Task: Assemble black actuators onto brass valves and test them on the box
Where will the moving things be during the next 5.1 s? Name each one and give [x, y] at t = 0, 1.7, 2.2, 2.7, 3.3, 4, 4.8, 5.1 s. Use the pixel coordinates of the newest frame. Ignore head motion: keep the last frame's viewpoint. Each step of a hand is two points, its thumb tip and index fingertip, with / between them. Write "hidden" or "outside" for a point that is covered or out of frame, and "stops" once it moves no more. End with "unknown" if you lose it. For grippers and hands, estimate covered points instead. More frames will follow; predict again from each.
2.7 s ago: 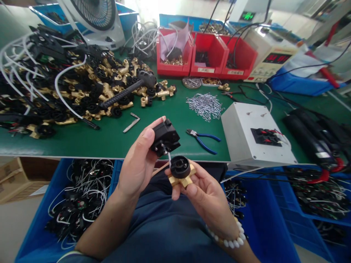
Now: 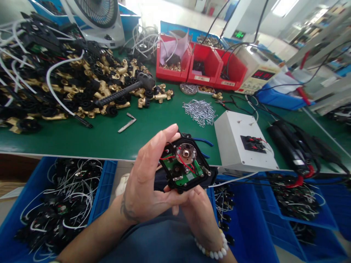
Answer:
black actuator with white cable: [185, 163] [185, 163] [176, 156] [168, 149] [168, 151] [183, 153] [187, 153] [190, 153]
brass valve with black collar: hidden hidden hidden [179, 187] [179, 188] [183, 176] [192, 180] [195, 180]
left hand: [198, 201]/[162, 135] [191, 190]/[165, 132] unknown
right hand: [189, 186]/[173, 186] [188, 186]/[173, 185] [189, 187]/[173, 184] [186, 187]/[174, 178] [189, 191]/[174, 177] [180, 179]/[179, 165] [218, 153]/[198, 143] [217, 142]/[192, 143]

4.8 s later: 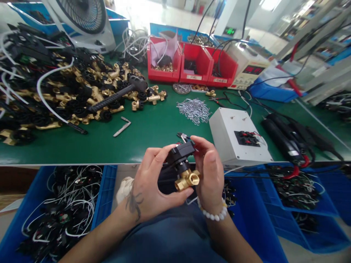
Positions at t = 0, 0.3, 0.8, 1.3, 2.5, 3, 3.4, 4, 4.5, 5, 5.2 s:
black actuator with white cable: [181, 153] [184, 152] [162, 139] [163, 139] [167, 143] [169, 146] [169, 148] [164, 142] stops
brass valve with black collar: [186, 178] [190, 178] [168, 153] [169, 154] [174, 164] [178, 172] [177, 173] [169, 156] stops
blue-handled cutting pliers: [183, 137] [183, 137] [183, 137] [183, 137] hidden hidden hidden [190, 141] [256, 104] [228, 123] [216, 129]
small metal cotter pin: hidden hidden hidden hidden [178, 145] [173, 155] [171, 156] [167, 146] stops
left hand: [186, 184]/[177, 146] [190, 181]/[179, 147] [169, 158]/[158, 134] [169, 159]/[159, 134] [176, 167]/[164, 137] [180, 175]/[170, 139] [180, 175]/[170, 139] [171, 159]/[161, 135] stops
right hand: [209, 150]/[191, 141] [209, 140]/[185, 142] [197, 122]/[199, 118] [198, 123]/[199, 122] [182, 138]/[179, 137] [179, 151]/[177, 155] [177, 151]/[175, 156] [189, 146]/[193, 134] [218, 125]/[223, 121] [206, 134]/[202, 129] [200, 136]/[197, 133]

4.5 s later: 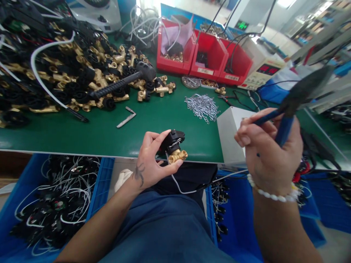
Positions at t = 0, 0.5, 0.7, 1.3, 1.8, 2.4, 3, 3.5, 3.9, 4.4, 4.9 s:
black actuator with white cable: [173, 139] [172, 139] [174, 140] [174, 142] [167, 138] [157, 129] [159, 134] [159, 133] [156, 138] [162, 131] [170, 133]
brass valve with black collar: [177, 155] [176, 155] [177, 156] [178, 159] [173, 155] [163, 145] [165, 149] [165, 150] [164, 150] [167, 146] [175, 149]
blue-handled cutting pliers: [291, 106] [250, 125] [234, 130] [191, 153] [190, 148] [188, 139] stops
black rubber mallet: [131, 79] [131, 79] [131, 79] [131, 79] [131, 79] [131, 79] [131, 79] [131, 79] [132, 84] outside [237, 111]
left hand: [178, 159]/[170, 132] [178, 160]/[171, 132] [178, 159]/[171, 132] [179, 161]/[173, 133] [175, 159]/[167, 131] [166, 150]/[155, 124] [167, 155]/[157, 125] [167, 154]/[158, 126] [168, 155]/[159, 129] [169, 151]/[159, 124] [176, 154]/[169, 126]
right hand: [240, 126]/[245, 122] [222, 135]/[220, 129] [215, 136]/[212, 132] [195, 153]/[190, 152] [179, 141]/[176, 138] [149, 91]/[150, 95] [110, 73]/[110, 87] [113, 69]/[119, 82] [107, 74]/[111, 83] [253, 52]/[212, 80] [246, 130]/[231, 147]

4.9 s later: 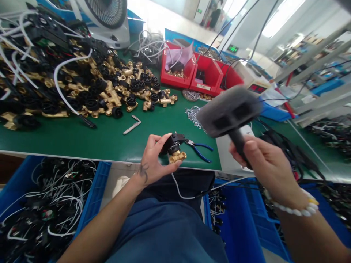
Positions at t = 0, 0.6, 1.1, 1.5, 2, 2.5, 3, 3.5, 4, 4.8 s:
black rubber mallet: [233, 124] [219, 129] [211, 136] [233, 126] [196, 119] [173, 139] [201, 141] [268, 114] [246, 123] [196, 147]
left hand: [178, 160]/[172, 135] [177, 160]/[172, 135] [178, 160]/[172, 135] [178, 161]/[172, 135] [178, 160]/[174, 136] [178, 162]/[173, 145] [177, 160]/[170, 149] [177, 160]/[170, 150] stops
right hand: [241, 140]/[228, 155] [227, 148]/[226, 159] [216, 154]/[228, 166] [225, 146]/[230, 162] [188, 147]/[186, 141] [179, 149]/[182, 151] [209, 156]/[221, 167] [243, 141]/[235, 153] [235, 142]/[229, 158] [205, 159]/[222, 168]

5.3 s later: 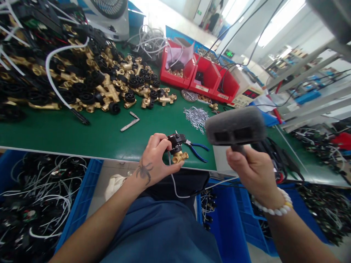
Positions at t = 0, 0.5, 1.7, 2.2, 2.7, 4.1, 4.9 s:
black rubber mallet: [236, 134] [195, 148] [220, 142] [202, 146] [206, 150] [182, 142] [209, 146]
left hand: [178, 160]/[170, 153] [179, 160]/[171, 154] [178, 159]/[170, 154] [178, 160]/[170, 155] [178, 160]/[171, 155] [179, 160]/[175, 143] [179, 160]/[171, 150]
right hand: [222, 150]/[225, 162] [207, 158]/[218, 168] [210, 155]/[222, 169] [203, 157]/[217, 169] [200, 161]/[216, 173] [181, 165]/[177, 150] [214, 156]/[219, 171]

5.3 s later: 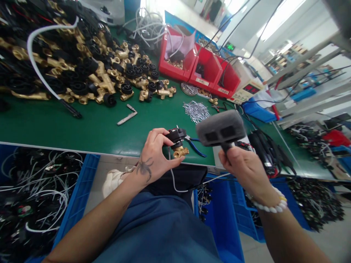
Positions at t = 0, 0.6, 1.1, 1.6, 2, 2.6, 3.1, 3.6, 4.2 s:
black actuator with white cable: [175, 136] [172, 135] [175, 135] [172, 134] [173, 134] [175, 134] [172, 135] [175, 134] [167, 138]
brass valve with black collar: [180, 151] [176, 153] [180, 150] [176, 152] [176, 152] [180, 150] [177, 152] [180, 149] [172, 154]
black rubber mallet: [223, 135] [194, 143] [241, 127] [193, 142] [192, 144] [206, 136] [195, 141] [222, 131] [167, 72]
left hand: [179, 155]/[171, 145] [178, 154]/[171, 145] [179, 155]/[170, 146] [178, 154]/[170, 145] [178, 153]/[170, 146] [178, 153]/[170, 145] [178, 153]/[169, 145] [178, 154]/[170, 145] [170, 157]/[161, 146]
right hand: [225, 147]/[225, 166] [205, 154]/[218, 169] [229, 140]/[223, 161] [203, 153]/[216, 167] [203, 155]/[216, 167] [214, 146]/[218, 163] [206, 150]/[217, 164] [217, 143]/[221, 161] [161, 76]/[159, 72]

